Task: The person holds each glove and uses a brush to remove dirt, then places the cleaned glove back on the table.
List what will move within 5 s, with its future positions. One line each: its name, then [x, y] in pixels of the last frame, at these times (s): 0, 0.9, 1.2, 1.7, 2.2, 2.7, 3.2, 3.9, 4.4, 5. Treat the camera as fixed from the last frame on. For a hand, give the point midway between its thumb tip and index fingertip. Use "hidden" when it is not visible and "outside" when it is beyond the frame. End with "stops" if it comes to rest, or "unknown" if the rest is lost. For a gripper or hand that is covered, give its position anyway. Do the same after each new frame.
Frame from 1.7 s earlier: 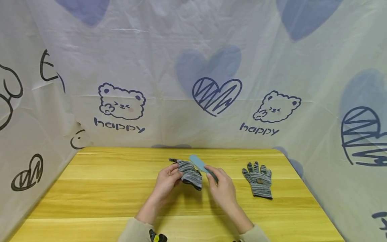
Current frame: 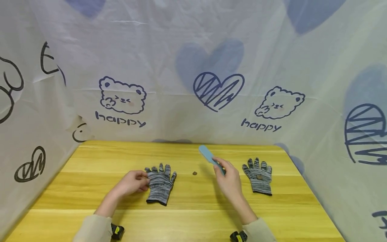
grey striped knit glove: [259, 177] [259, 177] [259, 177] [259, 177] [259, 177] [259, 177] [259, 177] [261, 177] [255, 181] [248, 180]
light blue brush: [212, 160] [210, 162] [208, 168] [230, 167] [265, 166] [289, 169] [294, 176] [292, 178] [290, 178] [284, 176]
left hand: [150, 176] [164, 179] [164, 187] [166, 183] [186, 158] [221, 160] [241, 168] [249, 178] [243, 179] [234, 174]
right hand: [211, 159] [209, 161] [207, 167] [228, 166] [262, 165] [284, 169] [289, 175] [287, 176] [286, 177] [280, 176]

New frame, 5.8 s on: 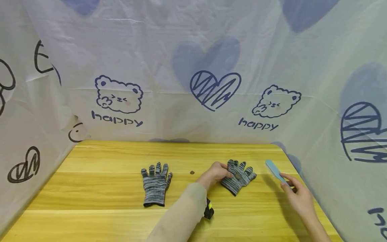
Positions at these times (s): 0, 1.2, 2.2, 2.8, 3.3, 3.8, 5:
grey striped knit glove: [238, 177] [224, 168] [195, 161] [185, 169] [187, 171] [188, 172] [185, 171]
light blue brush: [279, 175] [261, 165] [221, 157] [202, 166] [200, 170] stops
left hand: [228, 170] [218, 162] [186, 155] [177, 160] [179, 162] stops
right hand: [275, 174] [258, 165] [219, 158] [203, 166] [200, 170] stops

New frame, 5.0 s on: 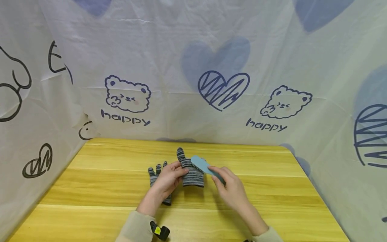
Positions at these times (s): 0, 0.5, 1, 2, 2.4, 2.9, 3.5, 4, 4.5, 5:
light blue brush: [208, 169] [212, 166] [210, 168] [209, 169] [210, 169] [217, 164] [211, 169] [214, 168] [224, 161] [218, 160]
right hand: [208, 170] [211, 166] [210, 168] [209, 168] [210, 167] [215, 163] [210, 167] [214, 166] [223, 160] [212, 165]

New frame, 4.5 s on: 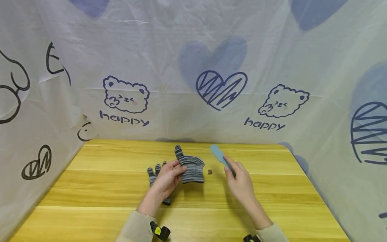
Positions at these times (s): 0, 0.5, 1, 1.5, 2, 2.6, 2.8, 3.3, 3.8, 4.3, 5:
grey striped knit glove: [192, 167] [197, 169] [198, 170] [199, 170] [197, 169] [199, 161] [199, 158] [196, 160] [196, 161] [195, 166] [193, 165]
light blue brush: [223, 160] [217, 159] [207, 165] [205, 167] [205, 168] [211, 156] [212, 153] [209, 157] [211, 160] [210, 164] [216, 157]
left hand: [183, 160] [187, 163] [190, 165] [192, 166] [196, 165] [195, 163] [198, 167] [200, 167] [195, 165] [192, 164] [185, 167]
right hand: [222, 159] [211, 165] [201, 174] [199, 177] [202, 174] [209, 161] [210, 157] [207, 160] [208, 163] [207, 167] [213, 157]

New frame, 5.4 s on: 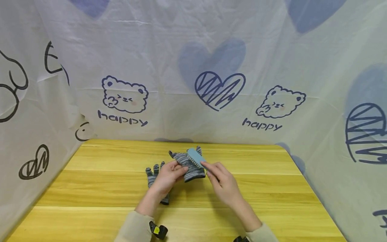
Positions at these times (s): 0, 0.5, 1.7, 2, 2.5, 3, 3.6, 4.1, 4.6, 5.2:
light blue brush: [201, 163] [201, 167] [210, 164] [200, 170] [201, 170] [207, 166] [210, 164] [203, 170] [208, 166] [207, 166]

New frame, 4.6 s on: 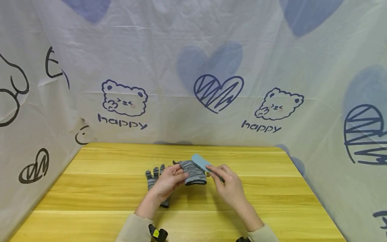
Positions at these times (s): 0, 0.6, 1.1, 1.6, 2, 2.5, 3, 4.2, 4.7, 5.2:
grey striped knit glove: [192, 173] [192, 173] [192, 173] [193, 173] [193, 173] [192, 172] [173, 167] [131, 181] [123, 185] [122, 188]
light blue brush: [207, 168] [206, 168] [202, 172] [205, 170] [207, 169] [217, 162] [233, 162] [243, 181] [243, 184] [242, 186]
left hand: [184, 171] [184, 171] [187, 169] [184, 171] [184, 171] [181, 171] [164, 169] [126, 180] [118, 178] [115, 181]
right hand: [206, 167] [205, 169] [202, 171] [204, 170] [207, 168] [216, 163] [230, 163] [241, 181] [240, 183] [237, 185]

